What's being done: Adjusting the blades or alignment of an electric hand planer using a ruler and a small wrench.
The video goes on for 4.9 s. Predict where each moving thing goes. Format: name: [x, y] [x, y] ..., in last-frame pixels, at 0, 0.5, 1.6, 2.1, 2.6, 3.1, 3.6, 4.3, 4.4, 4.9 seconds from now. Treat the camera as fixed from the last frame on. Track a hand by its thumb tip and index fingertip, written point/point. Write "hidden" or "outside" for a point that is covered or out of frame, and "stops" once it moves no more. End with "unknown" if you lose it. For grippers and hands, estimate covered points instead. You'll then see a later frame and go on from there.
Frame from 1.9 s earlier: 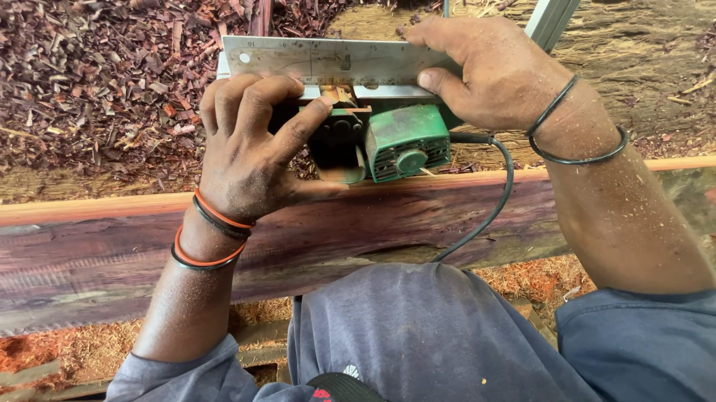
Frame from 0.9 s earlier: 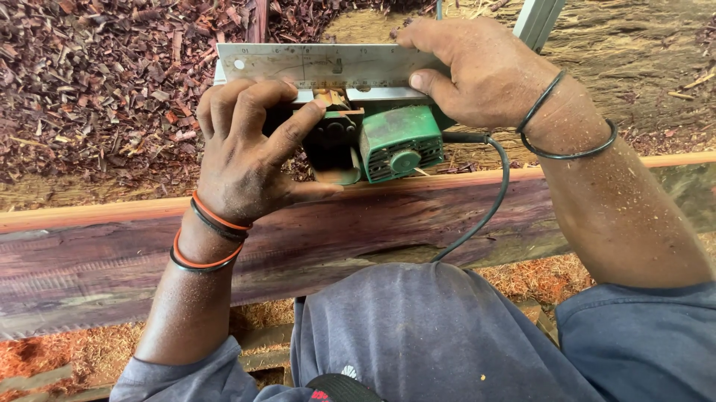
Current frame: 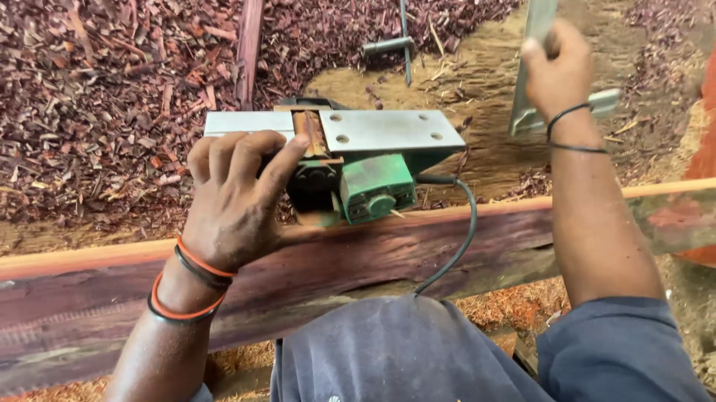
metal try square ruler: [537, 31] [509, 8] stops
small T-handle socket wrench: [397, 45] [371, 14] outside outside outside outside [241, 2] outside outside outside
left hand: [329, 225]/[304, 140] [323, 225]/[322, 148] [317, 224]/[318, 144] [318, 226]/[317, 146] [318, 224]/[320, 142] stops
right hand: [531, 46]/[539, 47] [425, 58]/[398, 40] [380, 20]/[360, 2] [356, 84]/[334, 76] [352, 84]/[341, 77] [359, 95]/[329, 96] [340, 100]/[331, 88] [324, 86]/[331, 87] [321, 81]/[327, 82] [316, 77]/[329, 86]

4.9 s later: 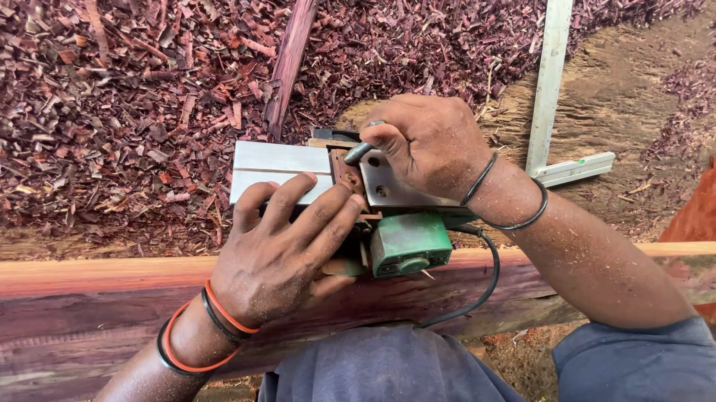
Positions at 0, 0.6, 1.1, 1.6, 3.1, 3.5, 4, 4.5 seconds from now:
small T-handle socket wrench: [365, 146] [363, 146] [363, 145] [363, 145] [383, 142] [381, 176] [373, 180] [373, 180]
left hand: [344, 276]/[357, 199] [344, 278]/[356, 197] [344, 278]/[356, 198] [343, 278]/[353, 198] [344, 282]/[347, 203] stops
right hand: [365, 134]/[371, 136] [363, 124]/[364, 128] [359, 121]/[363, 124] [359, 120]/[361, 120] [405, 131]/[388, 125] [398, 169]/[378, 163] [370, 151]/[367, 172] [370, 148]/[369, 158]

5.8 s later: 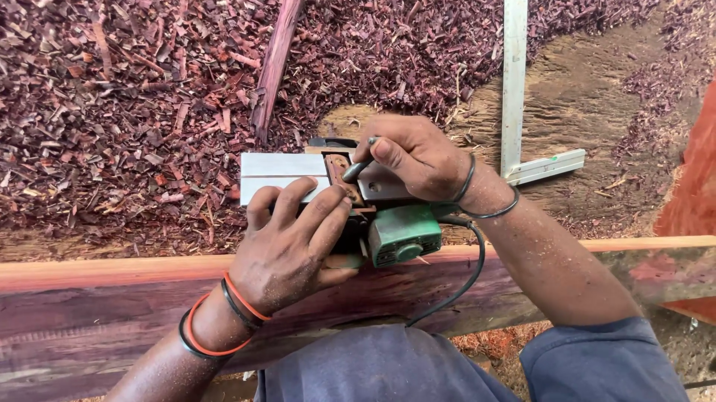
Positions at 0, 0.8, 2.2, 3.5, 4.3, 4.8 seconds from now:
metal try square ruler: [514, 87] [514, 87] [514, 87] [514, 87] [506, 99] [385, 142]
small T-handle socket wrench: [362, 163] [358, 151] [353, 144] [402, 113] [469, 149] [469, 149]
left hand: [346, 275]/[346, 202] [349, 273]/[346, 202] [360, 265]/[356, 197] [350, 276]/[359, 197] [365, 279]/[320, 208] [350, 262]/[328, 201]
right hand: [374, 152]/[358, 163] [363, 133]/[370, 138] [352, 123]/[352, 139] [395, 88]/[388, 83] [491, 144]/[510, 131] [421, 161]/[416, 129]

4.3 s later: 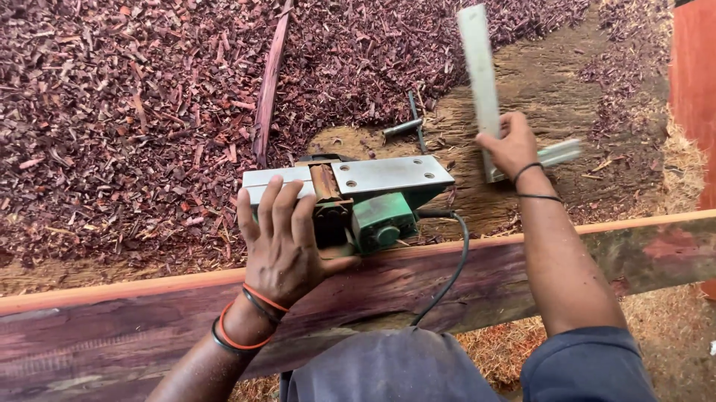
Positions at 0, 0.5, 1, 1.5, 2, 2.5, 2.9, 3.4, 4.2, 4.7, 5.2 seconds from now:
metal try square ruler: [484, 95] [366, 141] [354, 144] stops
left hand: [360, 259]/[309, 194] [349, 249]/[318, 191] [354, 244]/[324, 185] [355, 240]/[318, 189] [353, 237]/[317, 188] [353, 238]/[320, 187] [353, 237]/[321, 184] [346, 237]/[322, 181] stops
right hand: [480, 138]/[497, 125] [405, 155]/[396, 129] [389, 150]/[380, 126] [390, 147]/[384, 125] stops

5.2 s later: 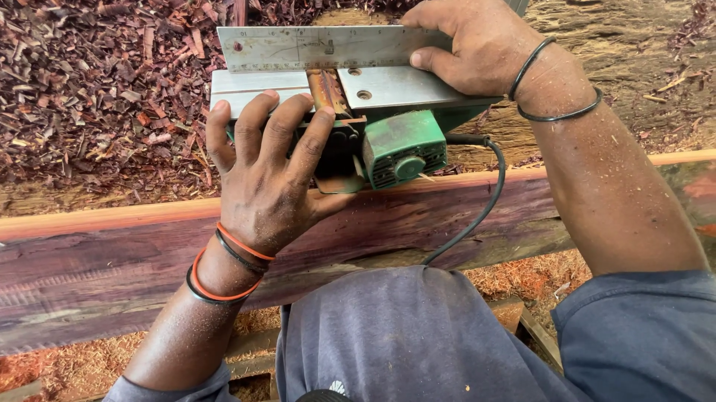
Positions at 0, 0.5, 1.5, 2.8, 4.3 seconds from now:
metal try square ruler: [369, 47] [369, 47] [369, 46] [368, 66] [371, 70]
right hand: [414, 58]/[406, 31] [413, 58]/[405, 29] [412, 58]/[405, 29] [426, 77]/[420, 44] [424, 82]/[417, 51]

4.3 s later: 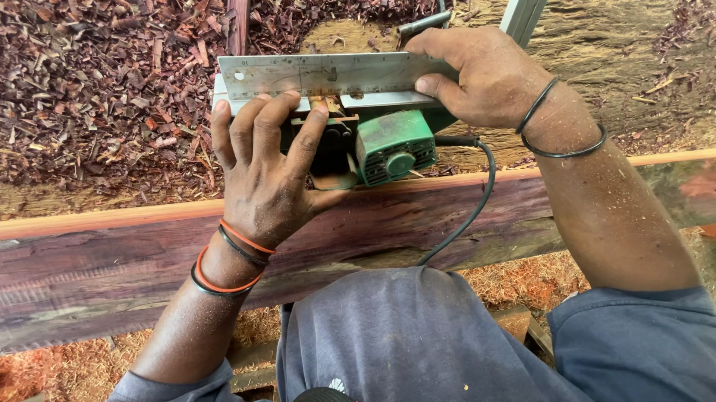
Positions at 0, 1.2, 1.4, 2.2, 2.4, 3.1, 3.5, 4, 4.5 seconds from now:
metal try square ruler: [367, 73] [367, 73] [367, 74] [366, 73] [384, 36] [538, 10] outside [392, 39] [378, 56]
left hand: [355, 185]/[323, 107] [356, 184]/[323, 106] [356, 186]/[322, 108] [349, 182]/[319, 108] [342, 188]/[334, 115] [348, 198]/[320, 122] [359, 193]/[328, 113] [363, 196]/[327, 119] [364, 183]/[320, 121]
right hand: [419, 83]/[411, 54] [418, 83]/[410, 56] [417, 84]/[407, 53] [420, 81]/[413, 53] [441, 77]/[434, 45] [520, 72]/[528, 58] [531, 48]/[538, 22] [446, 67]/[443, 19] [426, 68]/[422, 34]

